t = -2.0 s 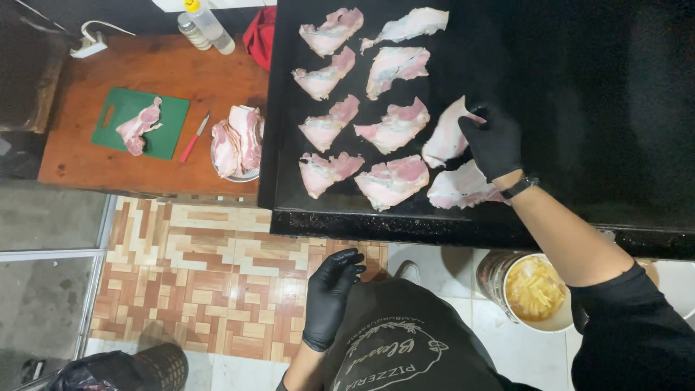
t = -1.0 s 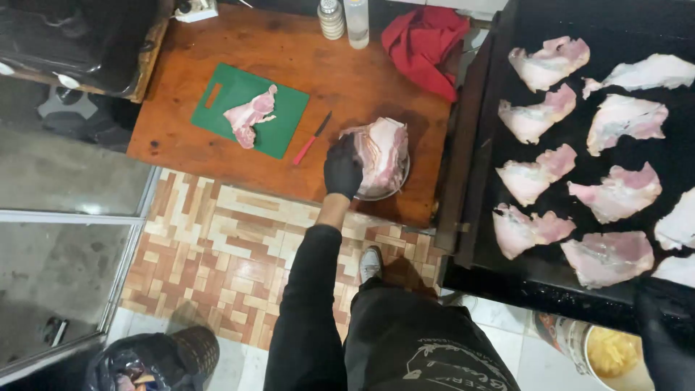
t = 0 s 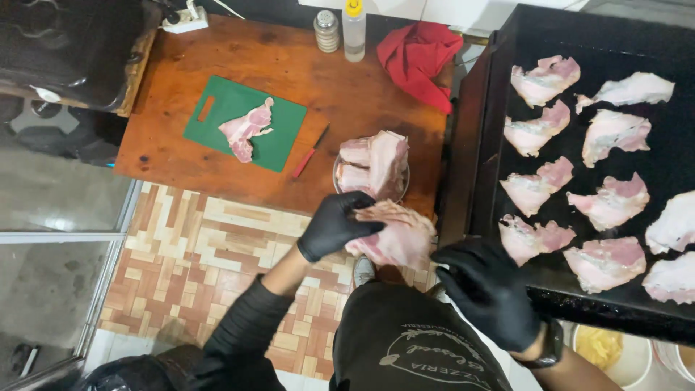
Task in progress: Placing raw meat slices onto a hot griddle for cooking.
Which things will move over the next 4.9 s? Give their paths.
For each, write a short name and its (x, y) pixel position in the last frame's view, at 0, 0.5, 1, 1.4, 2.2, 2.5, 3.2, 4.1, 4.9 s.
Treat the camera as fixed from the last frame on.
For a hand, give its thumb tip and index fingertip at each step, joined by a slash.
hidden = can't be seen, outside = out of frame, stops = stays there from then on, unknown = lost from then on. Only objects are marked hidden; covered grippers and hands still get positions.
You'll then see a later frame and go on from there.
short stack of raw bacon slices: (394, 234) (556, 369) outside outside outside outside (659, 389) outside outside
raw bacon slice: hidden hidden outside (664, 162) (691, 147) stops
raw bacon slice: hidden hidden hidden hidden hidden hidden hidden (660, 234) (657, 79)
left hand: (379, 227)/(377, 211) (443, 290)/(467, 269) (549, 318)/(545, 285) (533, 322)/(522, 292) (629, 367)/(616, 315) (624, 374)/(615, 317) (584, 368)/(576, 309) (547, 302)/(541, 274) (546, 316)/(533, 289)
right hand: (443, 275)/(442, 256) (494, 308)/(490, 293) outside/(664, 372) (684, 149)/(689, 145) (628, 335)/(620, 305) (593, 334)/(578, 315) (567, 345)/(536, 321) outside outside

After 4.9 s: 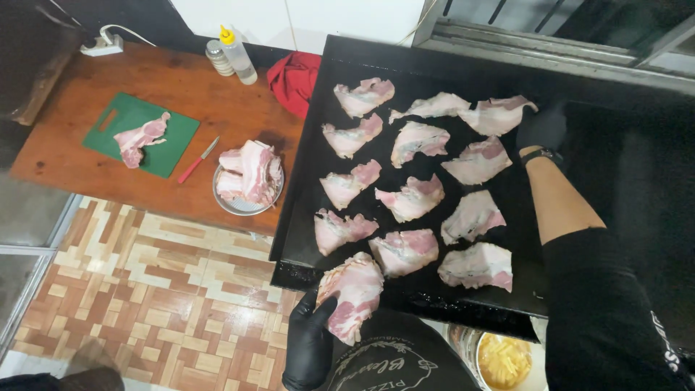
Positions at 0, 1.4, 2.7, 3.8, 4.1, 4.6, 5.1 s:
short stack of raw bacon slices: (351, 293) (320, 323) outside outside outside outside outside
raw bacon slice: hidden (430, 337) (564, 303) stops
raw bacon slice: hidden hidden hidden (532, 205) (547, 249) stops
left hand: (331, 302)/(335, 280) (304, 332)/(312, 305) outside outside/(368, 381) outside/(376, 376) outside outside
right hand: (528, 106)/(551, 97) (453, 328)/(459, 320) outside (552, 202)/(569, 190) (507, 271)/(525, 255) outside outside

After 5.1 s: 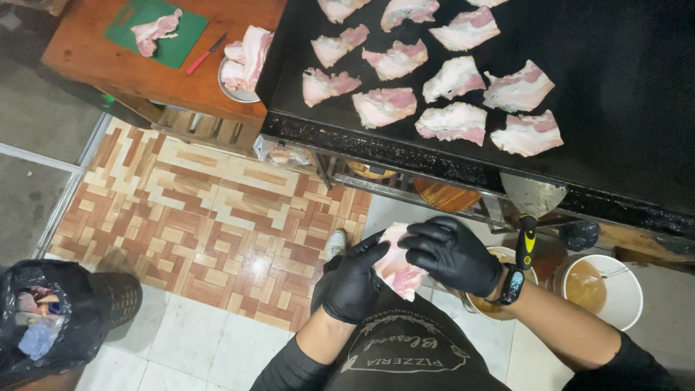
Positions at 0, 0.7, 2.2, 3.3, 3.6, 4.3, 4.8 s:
short stack of raw bacon slices: (399, 263) (368, 230) (411, 268) hidden hidden hidden hidden
raw bacon slice: hidden hidden hidden (571, 19) (558, 12) (567, 12) (567, 12)
raw bacon slice: hidden hidden hidden (388, 212) (391, 199) (458, 192) (622, 186)
left hand: (383, 246)/(401, 230) (350, 219)/(359, 208) (383, 234)/(413, 225) (375, 208)/(378, 190) (380, 195)/(381, 175) (429, 204)/(436, 179) (439, 216)/(448, 198)
right hand: (423, 264)/(413, 255) (552, 58)/(571, 39) (429, 261)/(416, 253) (594, 10)/outside (564, 29)/(582, 9) (478, 194)/(482, 175) (635, 184)/(637, 173)

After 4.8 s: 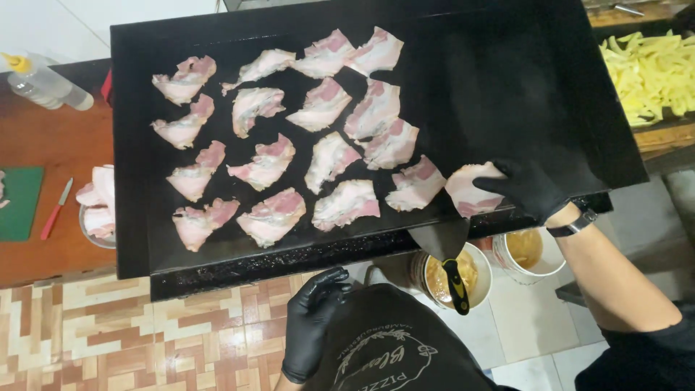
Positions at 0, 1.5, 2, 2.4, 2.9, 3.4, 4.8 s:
raw bacon slice: (475, 189) hidden hidden hidden hidden hidden (500, 190)
long stack of raw bacon slices: (105, 190) (99, 185) (106, 184) (114, 182) (110, 185) outside (352, 347)
left hand: (341, 296)/(341, 273) (169, 185)/(131, 187) (170, 185)/(142, 188) (174, 185)/(147, 186) (163, 186)/(154, 183) (71, 280)/(65, 240) (355, 319)/(346, 280)

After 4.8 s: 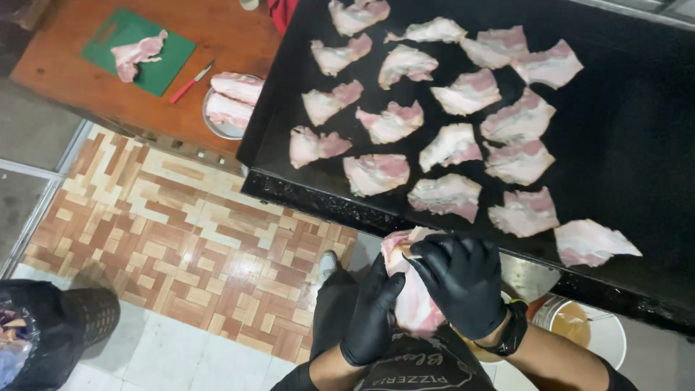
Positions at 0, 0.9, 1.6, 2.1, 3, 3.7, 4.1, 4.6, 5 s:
long stack of raw bacon slices: (413, 282) (397, 257) (395, 277) (465, 286) (438, 270) (408, 271) (414, 274) (457, 282) (455, 282)
long raw bacon slice: hidden (557, 368) (591, 175) (620, 189) stops
long raw bacon slice: hidden hidden hidden hidden outside (578, 124) (571, 129) (609, 138) (609, 138)
left hand: (400, 278)/(403, 244) (390, 260)/(390, 239) (390, 280)/(385, 257) (433, 279)/(440, 252) (439, 272)/(437, 247) (411, 278)/(398, 249) (416, 279)/(403, 249) (443, 280)/(440, 250) (444, 281)/(436, 250)
right hand: (416, 258)/(418, 242) (566, 320)/(570, 311) (631, 157)/(637, 153) (500, 269)/(499, 242) (508, 381)/(507, 363) (601, 105)/(607, 95) (589, 117)/(605, 108) (467, 266)/(469, 242) (465, 257)/(465, 236)

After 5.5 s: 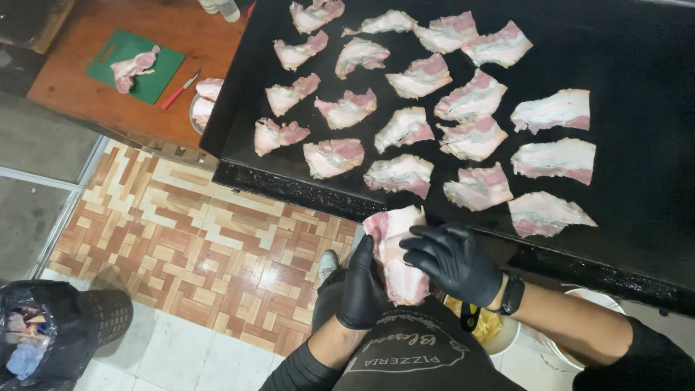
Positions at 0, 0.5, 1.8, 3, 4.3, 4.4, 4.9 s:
long stack of raw bacon slices: (397, 254) (394, 243) (379, 240) (409, 269) (389, 236) (389, 236) (396, 244)
long raw bacon slice: (402, 266) (422, 295) (555, 81) (580, 55) stops
long raw bacon slice: hidden hidden hidden hidden (637, 217) (644, 226) (638, 237)
left hand: (371, 232)/(405, 224) (394, 246)/(389, 217) (380, 244)/(369, 217) (405, 266)/(405, 235) (381, 239)/(382, 215) (382, 239)/(384, 216) (392, 245)/(392, 219)
right hand: (425, 262)/(407, 250) (430, 291)/(429, 277) (590, 40)/(605, 43) (412, 247)/(412, 232) (675, 218)/(687, 216) (684, 226)/outside (672, 241)/outside

